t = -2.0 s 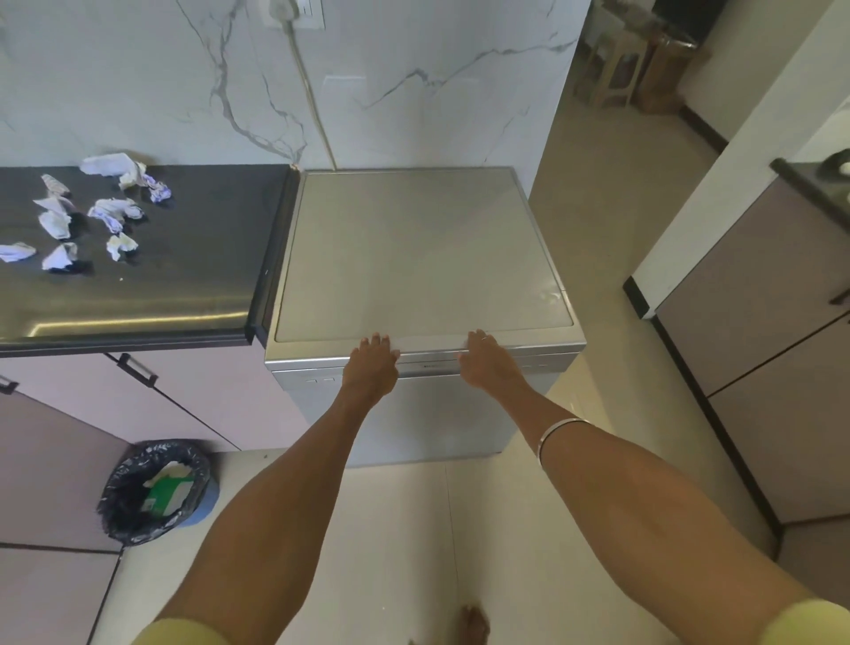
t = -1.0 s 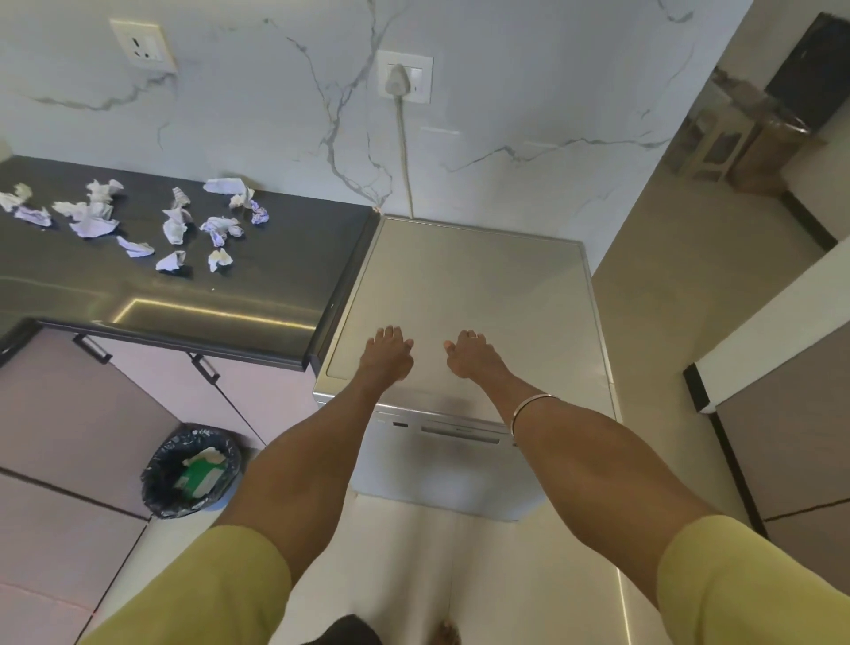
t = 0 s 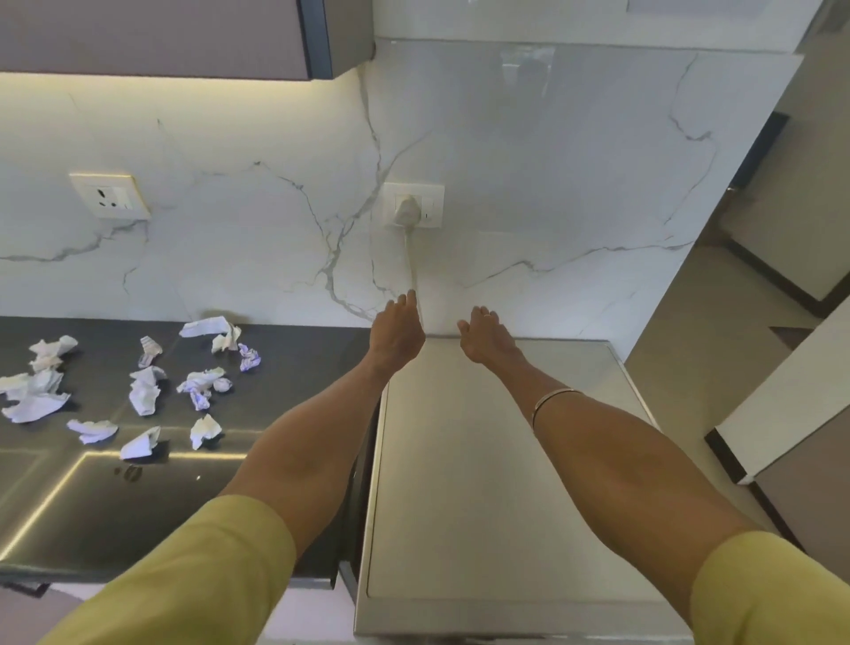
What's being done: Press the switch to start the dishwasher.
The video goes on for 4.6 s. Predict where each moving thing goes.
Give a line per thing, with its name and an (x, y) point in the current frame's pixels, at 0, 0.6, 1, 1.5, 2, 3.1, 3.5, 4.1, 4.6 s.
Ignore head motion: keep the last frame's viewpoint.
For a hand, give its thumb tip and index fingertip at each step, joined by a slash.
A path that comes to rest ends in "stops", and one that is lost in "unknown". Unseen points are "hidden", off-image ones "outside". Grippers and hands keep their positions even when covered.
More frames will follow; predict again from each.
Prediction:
left hand: (409, 318)/(408, 291) (428, 262)/(433, 215) (427, 263)/(430, 212) (420, 283)/(419, 268) (426, 309)/(419, 304) (471, 519)/(454, 500) (431, 609)/(423, 586) outside/(382, 642) outside/(399, 605)
right hand: (464, 323)/(477, 317) (479, 258)/(487, 252) (484, 261)/(490, 253) (483, 274)/(492, 269) (476, 312)/(487, 306) (551, 532)/(559, 505) (550, 617)/(561, 595) outside outside/(514, 604)

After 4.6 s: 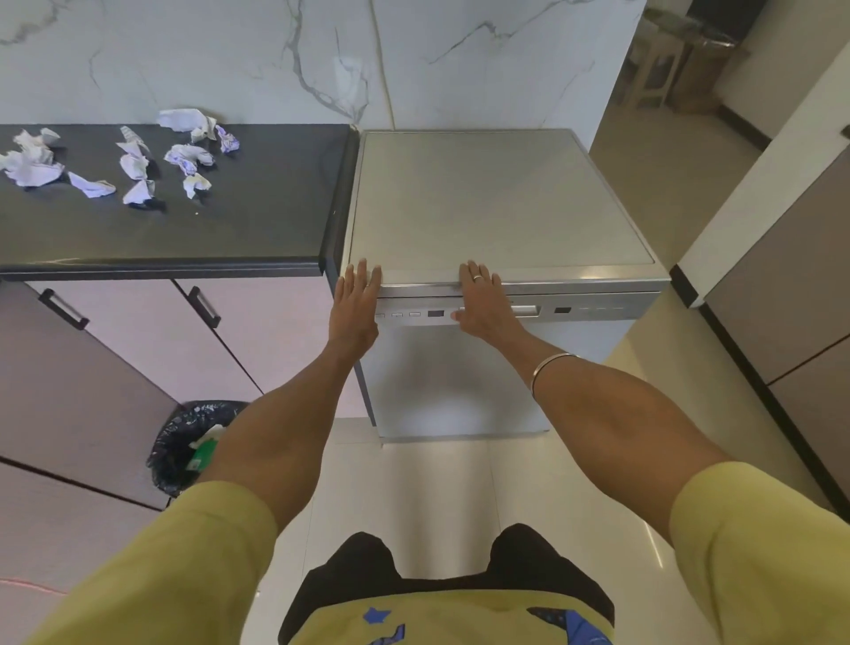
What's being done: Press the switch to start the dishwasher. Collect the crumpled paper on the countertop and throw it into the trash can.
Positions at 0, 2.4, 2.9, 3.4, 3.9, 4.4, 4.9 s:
right hand: (452, 316)/(466, 266) (507, 312)/(510, 308) (466, 295)/(469, 288) (335, 272)/(338, 266) (239, 240)/(237, 244) (198, 197)/(203, 201) (181, 170)/(177, 163)

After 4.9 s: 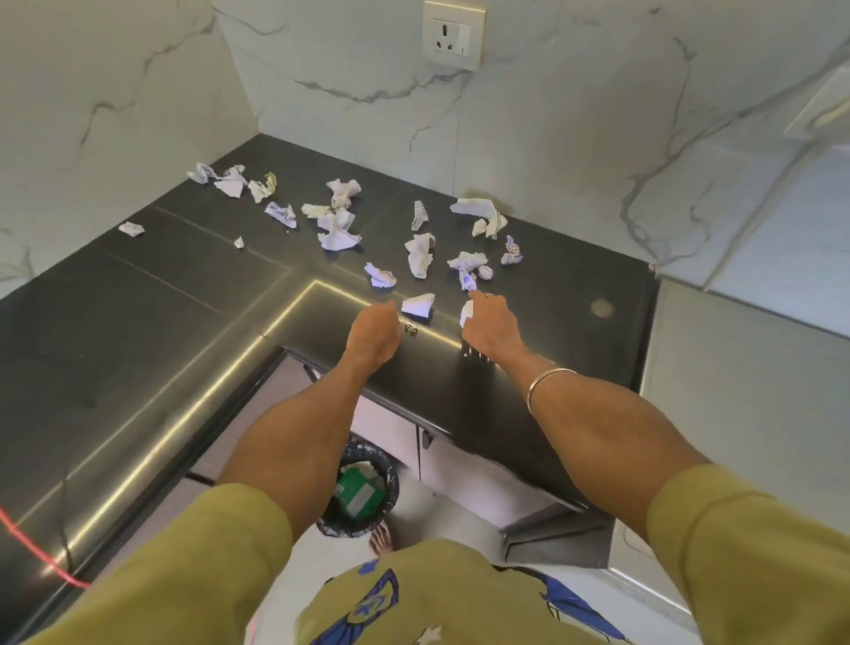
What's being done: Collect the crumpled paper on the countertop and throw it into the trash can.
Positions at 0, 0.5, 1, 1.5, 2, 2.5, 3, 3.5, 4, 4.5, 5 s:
crumpled white paper wad: (418, 306) (421, 303) (412, 282) (360, 270) (335, 289) (316, 296) (319, 292) (339, 288) (370, 283) (377, 276) (377, 279)
crumpled off-white paper scrap: (467, 314) (459, 308) (458, 292) (371, 264) hidden hidden hidden hidden hidden hidden hidden
crumpled lavender paper scrap: (380, 275) (380, 275) (380, 275) (380, 275) (380, 275) (356, 278) (352, 272) (338, 279) hidden hidden hidden
crumpled white paper scrap: (420, 263) (420, 263) (420, 263) (420, 263) (420, 263) (420, 263) (420, 263) (420, 263) (418, 267) (415, 275) (375, 271)
left hand: (386, 319)/(389, 322) (413, 312)/(423, 287) (408, 291)/(408, 289) (356, 266)/(360, 264) (324, 275)/(334, 281) (298, 276)/(311, 282) (309, 266)/(327, 278) (335, 251)/(347, 266) (373, 258)/(373, 269) (380, 246)/(386, 266) (362, 241)/(385, 256)
right hand: (475, 321)/(471, 303) (464, 312)/(463, 307) (455, 297)/(455, 287) (364, 274)/(371, 257) (342, 288)/(337, 291) (359, 278)/(354, 264) (337, 266)/(342, 264) (349, 273)/(340, 274) (407, 264)/(403, 258) (412, 279)/(417, 272) (390, 263)/(381, 261)

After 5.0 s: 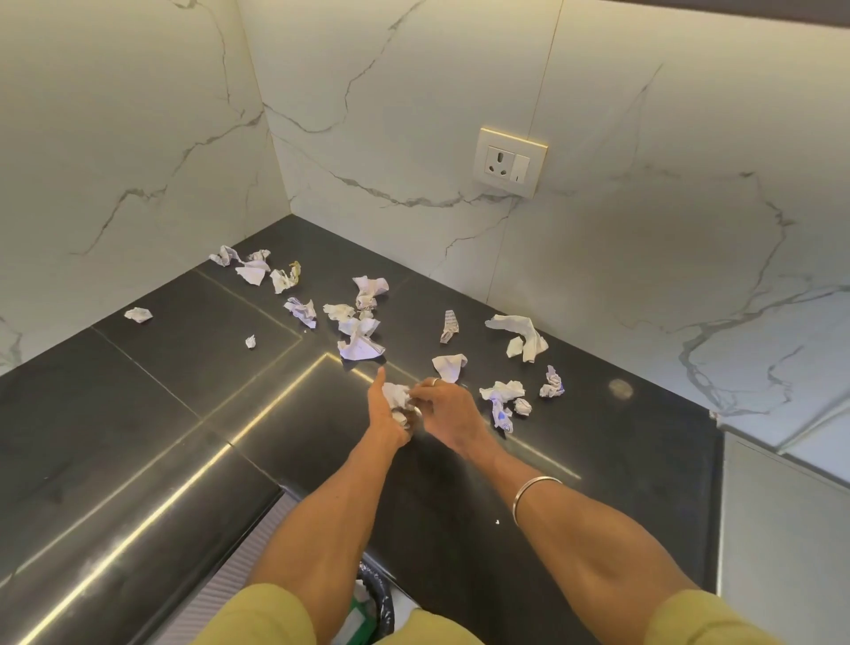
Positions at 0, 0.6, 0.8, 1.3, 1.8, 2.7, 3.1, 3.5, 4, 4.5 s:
crumpled white paper wad: (400, 412) (400, 397) (401, 398) (391, 391) (410, 400) (456, 407) (457, 407) (458, 408) (441, 412) (445, 418)
crumpled pinkish-white paper scrap: (450, 366) (450, 366) (450, 366) (437, 377) (409, 378) hidden hidden hidden hidden hidden
twisted white paper scrap: (502, 391) (502, 391) (502, 391) (502, 391) (502, 391) (495, 390) (500, 389) (482, 366) (430, 389) hidden
left hand: (388, 368)/(412, 387) (406, 366)/(401, 378) (406, 366)/(401, 380) (386, 361)/(400, 383) (403, 371)/(418, 377) (471, 370)/(464, 391) (469, 367)/(469, 388) (462, 367)/(467, 385) (421, 364)/(457, 383) (458, 384)/(462, 396)
right hand: (418, 400)/(407, 395) (417, 403)/(401, 397) (422, 383)/(412, 376) (443, 382)/(443, 373) (407, 384)/(412, 372) (507, 399)/(494, 385) (517, 395)/(508, 400) (493, 368)/(491, 362) (450, 399)/(443, 393) (453, 413)/(442, 423)

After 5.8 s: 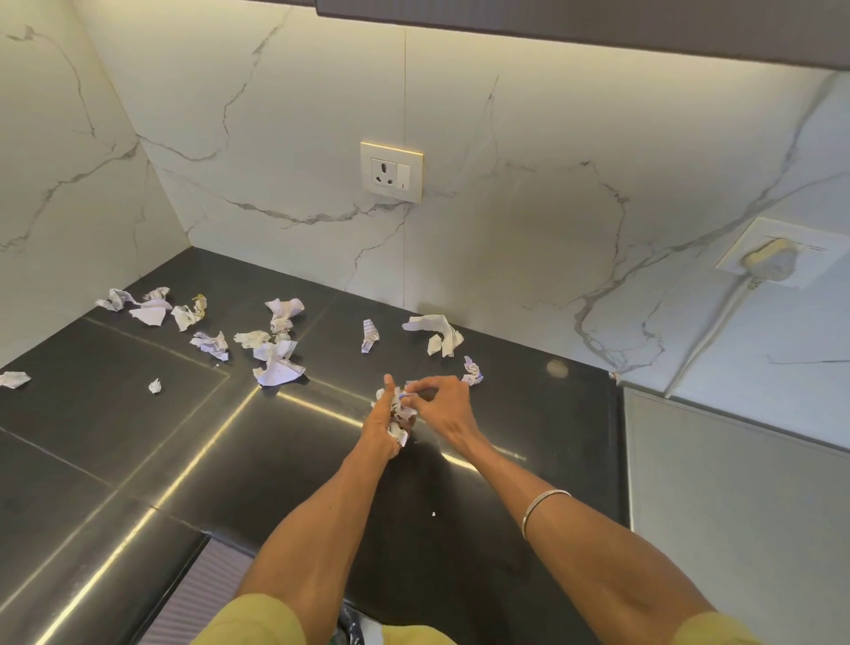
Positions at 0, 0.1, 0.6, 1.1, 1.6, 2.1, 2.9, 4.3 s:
crumpled white paper wad: (400, 420) (401, 418) (404, 417) (418, 402) (422, 400) (418, 401) (323, 442) outside
small crumpled purple-white paper: (471, 372) (471, 372) (471, 372) (471, 372) (466, 373) (463, 380) (337, 421) hidden
left hand: (389, 372)/(412, 392) (387, 370)/(418, 389) (416, 383)/(421, 390) (425, 383)/(419, 383) (431, 382)/(423, 384) (427, 385)/(421, 387) (325, 430)/(325, 436) outside
right hand: (403, 402)/(405, 394) (394, 413)/(396, 404) (396, 409)/(411, 382) (439, 382)/(441, 365) (464, 388)/(468, 363) (452, 382)/(464, 372) (336, 425)/(323, 427) outside

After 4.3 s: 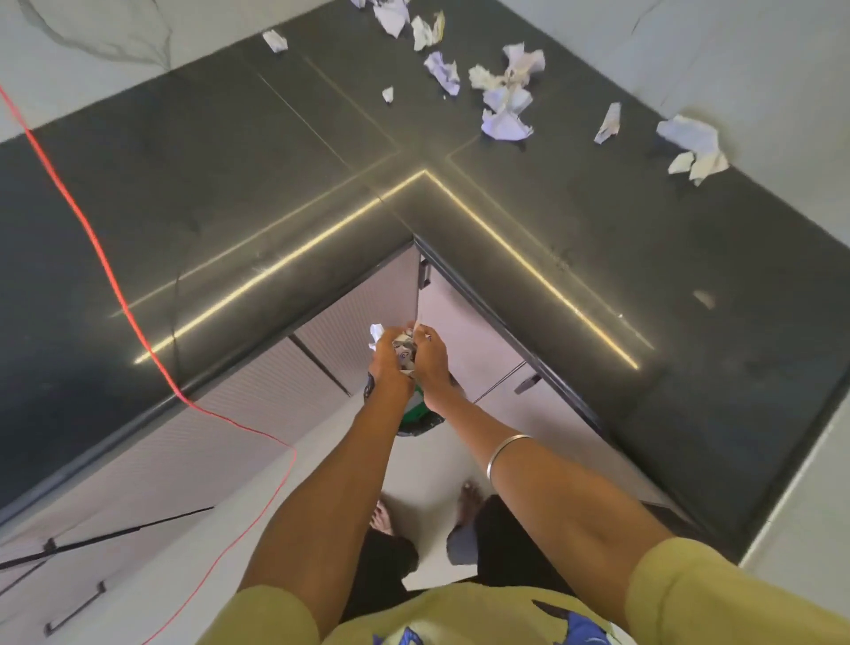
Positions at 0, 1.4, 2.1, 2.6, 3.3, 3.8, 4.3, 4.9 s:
crumpled white paper wad: (404, 350) (417, 391) (417, 391) (417, 391) (417, 391) (417, 391) (417, 391) hidden
left hand: (401, 327)/(404, 339) (404, 400)/(416, 407) (408, 418)/(403, 424) (410, 383)/(402, 387) (494, 267)/(485, 244) (569, 211)/(556, 203) (579, 174)/(568, 176) (616, 136)/(598, 154)
right hand: (409, 328)/(400, 334) (431, 417)/(427, 414) (455, 422)/(456, 410) (448, 393)/(456, 389) (534, 282)/(537, 271) (640, 241)/(638, 238) (652, 218)/(657, 209) (674, 181)/(689, 165)

